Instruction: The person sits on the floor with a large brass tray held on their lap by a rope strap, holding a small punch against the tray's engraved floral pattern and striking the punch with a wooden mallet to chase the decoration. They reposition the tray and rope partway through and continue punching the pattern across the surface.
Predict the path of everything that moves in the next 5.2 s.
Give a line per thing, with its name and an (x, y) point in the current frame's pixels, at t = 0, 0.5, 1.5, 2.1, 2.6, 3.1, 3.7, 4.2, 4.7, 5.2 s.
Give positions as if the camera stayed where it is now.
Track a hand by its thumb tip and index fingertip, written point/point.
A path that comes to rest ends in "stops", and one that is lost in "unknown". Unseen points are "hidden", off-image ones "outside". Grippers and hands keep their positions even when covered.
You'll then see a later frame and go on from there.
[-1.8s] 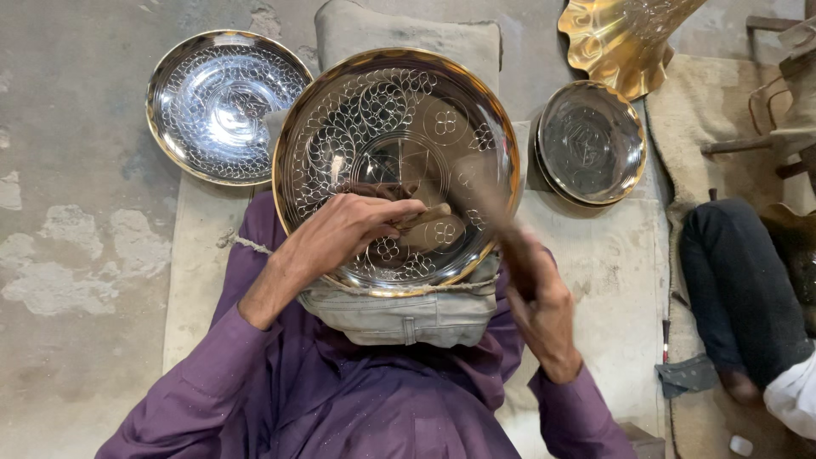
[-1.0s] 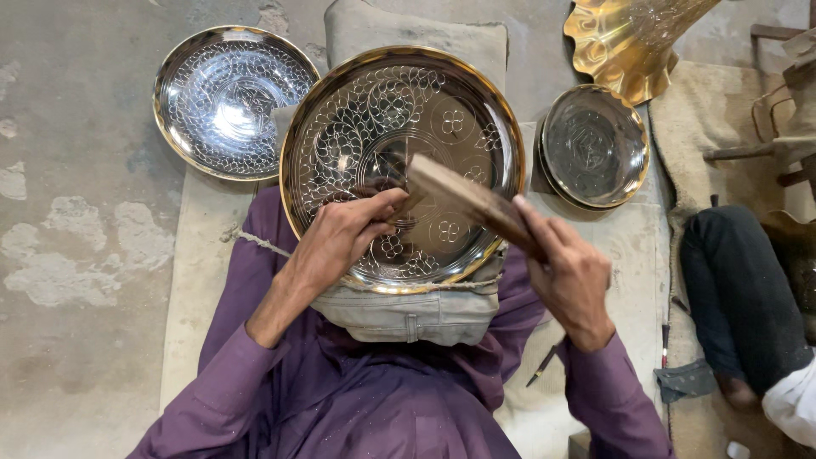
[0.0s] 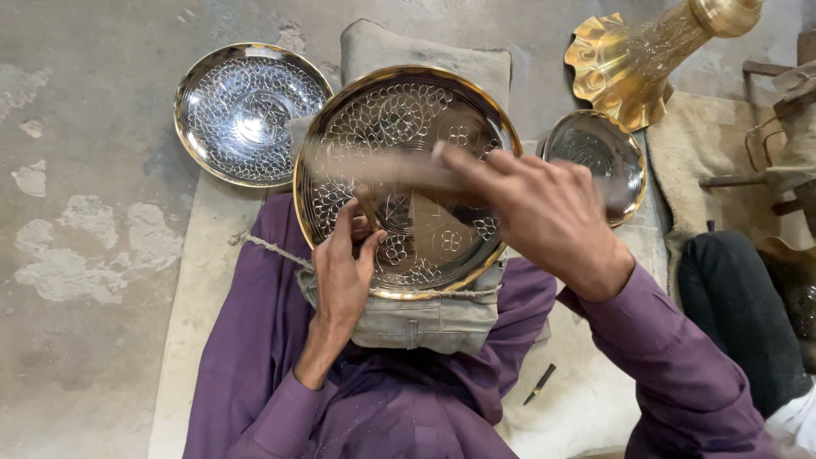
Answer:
wooden mallet stick: (446, 176) (405, 170) (445, 159) (505, 254) (518, 334) (534, 256) (520, 177) (505, 173) (514, 137) (475, 177)
small engraving punch: (369, 210) (356, 223) (391, 215) (427, 233) (437, 265) (403, 215) (405, 217) (407, 214) (391, 215) (386, 214)
left hand: (381, 235)/(363, 200) (380, 236)/(357, 222) (391, 242)/(386, 204) (398, 256)/(424, 221) (401, 257)/(435, 249) (390, 239)/(401, 199) (390, 241)/(403, 200) (392, 240)/(402, 202) (387, 241)/(389, 205) (384, 242)/(382, 205)
right hand: (494, 191)/(446, 133) (462, 188)/(410, 138) (512, 219)/(480, 156) (521, 307)/(530, 263) (479, 364)/(508, 332) (504, 325)/(535, 277) (527, 258)/(540, 203) (532, 246)/(527, 190) (524, 220)/(525, 156) (530, 216)/(501, 158)

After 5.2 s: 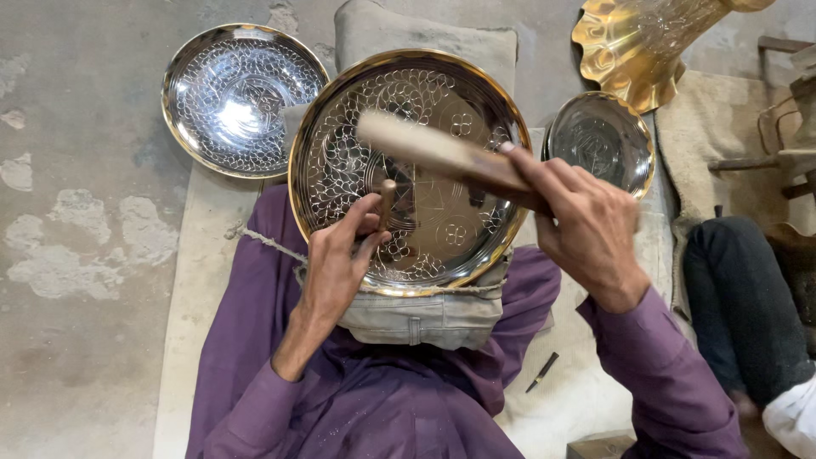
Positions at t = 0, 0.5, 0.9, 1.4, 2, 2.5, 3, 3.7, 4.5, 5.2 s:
wooden mallet stick: (478, 166) (460, 190) (515, 169) (552, 195) (505, 288) (504, 316) (492, 295) (471, 193) (485, 193) (500, 243)
small engraving punch: (386, 204) (356, 225) (352, 197) (435, 231) (443, 249) (446, 264) (441, 251) (380, 214) (402, 217) (431, 232)
left hand: (384, 233)/(382, 195) (371, 232)/(361, 206) (367, 230)/(352, 188) (412, 253)/(438, 217) (411, 260)/(444, 239) (412, 266)/(448, 251) (406, 247)/(441, 237) (394, 238)/(378, 204) (401, 246)/(400, 210) (408, 259)/(427, 222)
right hand: (536, 206)/(506, 147) (526, 213)/(499, 169) (500, 234)/(518, 215) (511, 267)/(539, 240) (488, 339)/(513, 310) (484, 355)/(508, 332) (492, 358)/(508, 320) (530, 247)/(531, 190) (545, 225)/(519, 171) (540, 288)/(546, 244)

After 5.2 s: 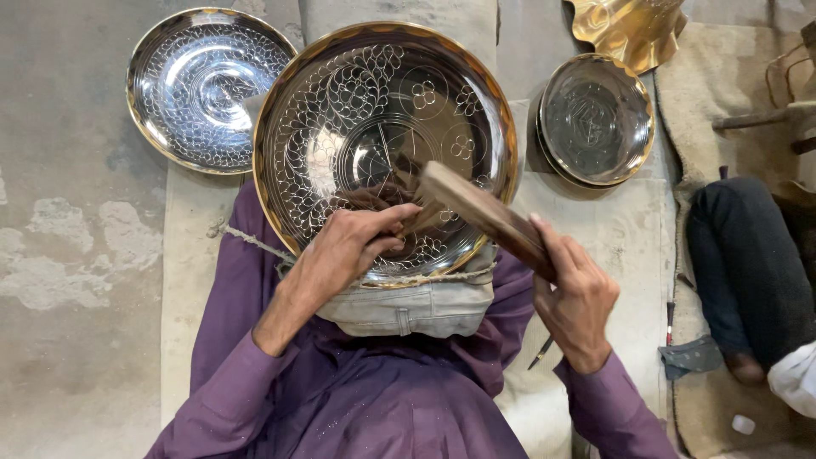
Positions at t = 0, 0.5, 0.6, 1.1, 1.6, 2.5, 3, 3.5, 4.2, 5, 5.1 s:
wooden mallet stick: (495, 223) (505, 264) (526, 258) (484, 182) (449, 150) (452, 148) (481, 179) (512, 245) (535, 294) (504, 210) (498, 190)
small engraving punch: (421, 217) (435, 233) (397, 200) (376, 200) (376, 203) (358, 209) (362, 216) (437, 243) (438, 246) (375, 210) (370, 214)
left hand: (399, 246)/(417, 207) (392, 234)/(430, 215) (384, 227)/(397, 191) (379, 228)/(370, 188) (380, 229)/(370, 191) (377, 234)/(355, 199) (375, 229)/(360, 198) (408, 257)/(443, 229) (401, 256)/(438, 232) (386, 236)/(378, 199) (386, 238)/(369, 202)
right hand: (538, 266)/(542, 221) (524, 310)/(534, 271) (532, 305)/(545, 265) (526, 232)/(528, 177) (508, 177)/(484, 129) (493, 151)/(455, 116) (521, 185)/(475, 149) (523, 289)/(531, 267) (502, 315)/(521, 296) (528, 265)/(538, 221) (523, 250)/(538, 201)

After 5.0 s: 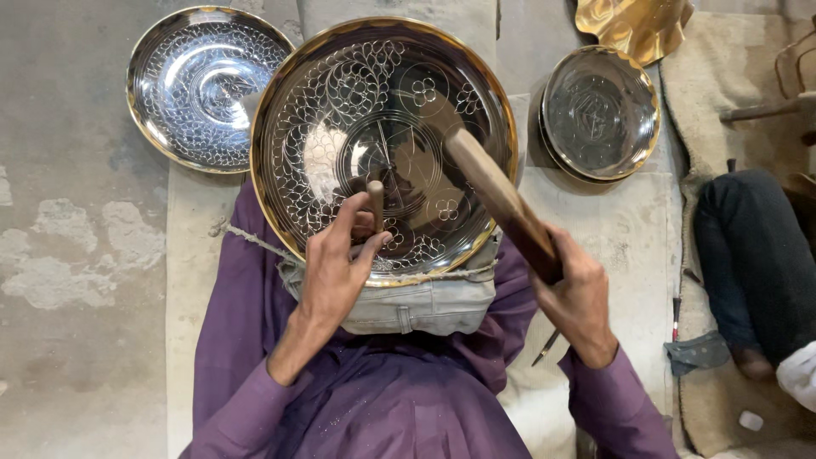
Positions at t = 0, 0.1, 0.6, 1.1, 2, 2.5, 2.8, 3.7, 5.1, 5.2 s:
wooden mallet stick: (506, 207) (499, 186) (473, 175) (483, 185) (523, 278) (507, 197) (457, 167) (440, 167) (583, 292) (501, 277)
small engraving punch: (376, 208) (371, 212) (370, 217) (394, 215) (444, 249) (360, 213) (360, 213) (352, 226) (443, 259) (436, 247)
left hand: (387, 234)/(379, 196) (387, 235)/(369, 199) (386, 236)/(366, 200) (395, 241)/(387, 198) (400, 251)/(439, 234) (377, 238)/(357, 202) (377, 237)/(358, 202) (378, 241)/(349, 220) (405, 259)/(440, 239) (409, 259)/(443, 235)
right hand: (530, 261)/(540, 217) (525, 247)/(540, 197) (499, 167)/(468, 131) (527, 192)/(498, 148) (520, 305)/(534, 279) (525, 253)/(540, 203) (517, 204)/(504, 144) (484, 176)/(439, 122) (517, 303)/(536, 285) (515, 309)/(529, 289)

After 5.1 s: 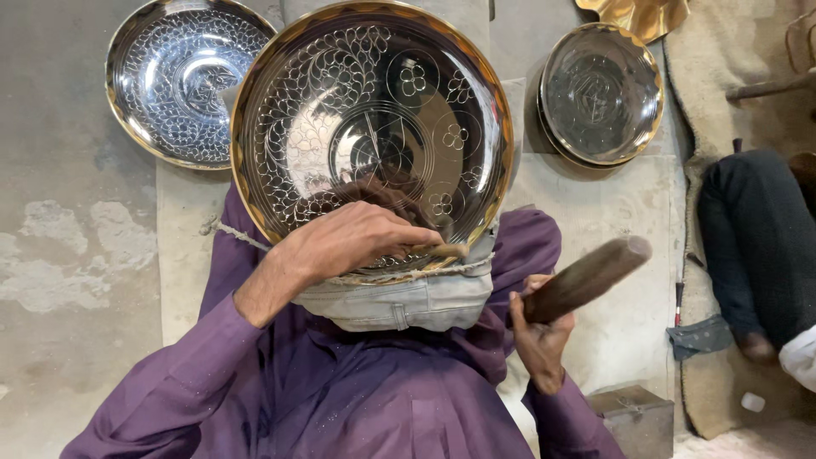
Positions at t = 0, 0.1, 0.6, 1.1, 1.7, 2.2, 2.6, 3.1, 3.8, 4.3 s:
wooden mallet stick: (584, 280) (501, 267) (505, 260) (515, 246) (484, 171) (376, 148) (454, 161) (484, 178) (506, 242) (515, 311)
small engraving punch: (441, 251) (433, 240) (440, 244) (434, 229) (361, 209) (357, 216) (363, 213) (394, 210) (433, 231) (439, 257)
left hand: (402, 252)/(437, 231) (405, 252)/(440, 226) (409, 250)/(442, 228) (397, 248)/(428, 212) (381, 233)/(359, 201) (382, 235)/(353, 208) (385, 236)/(357, 203) (391, 240)/(385, 197) (403, 256)/(429, 217) (393, 255)/(437, 244)
right hand: (518, 292)/(537, 275) (516, 299)/(529, 278) (523, 295)/(531, 274) (521, 287)/(530, 265) (530, 233)/(532, 175) (475, 177)/(433, 121) (487, 164)/(438, 122) (539, 201)/(502, 141) (541, 295)/(547, 243) (495, 351)/(517, 327)

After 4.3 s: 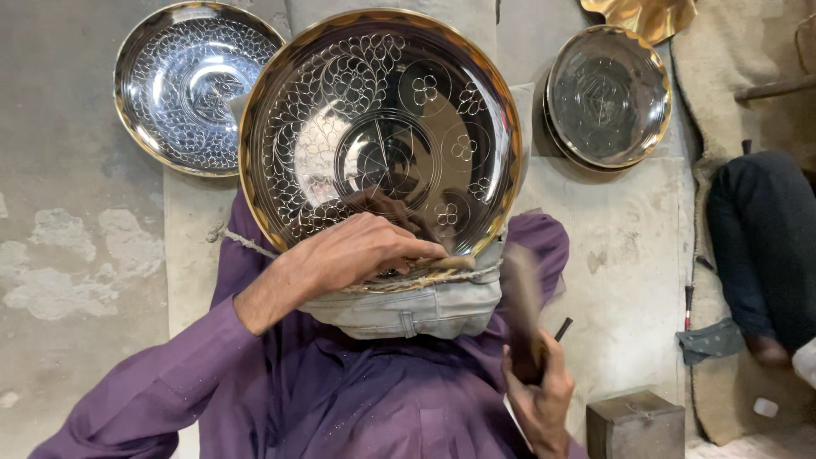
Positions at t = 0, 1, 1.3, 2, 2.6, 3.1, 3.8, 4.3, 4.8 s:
wooden mallet stick: (523, 316) (557, 273) (540, 241) (505, 238) (537, 153) (459, 154) (458, 163) (476, 176) (526, 217)
small engraving punch: (446, 263) (437, 228) (450, 248) (442, 232) (406, 206) (364, 213) (369, 214) (399, 214) (431, 229)
left hand: (400, 261)/(444, 250) (411, 256)/(438, 210) (416, 259)/(451, 234) (409, 248)/(440, 215) (397, 236)/(403, 195) (385, 235)/(360, 200) (389, 237)/(364, 203) (394, 243)/(392, 199) (408, 260)/(429, 211)
right hand: (503, 357)/(525, 332) (517, 324)/(552, 292) (528, 296)/(557, 263) (530, 290)/(542, 246) (551, 226)/(558, 165) (537, 184)/(503, 128) (511, 165)/(457, 121) (544, 193)/(511, 146) (555, 267)/(560, 232)

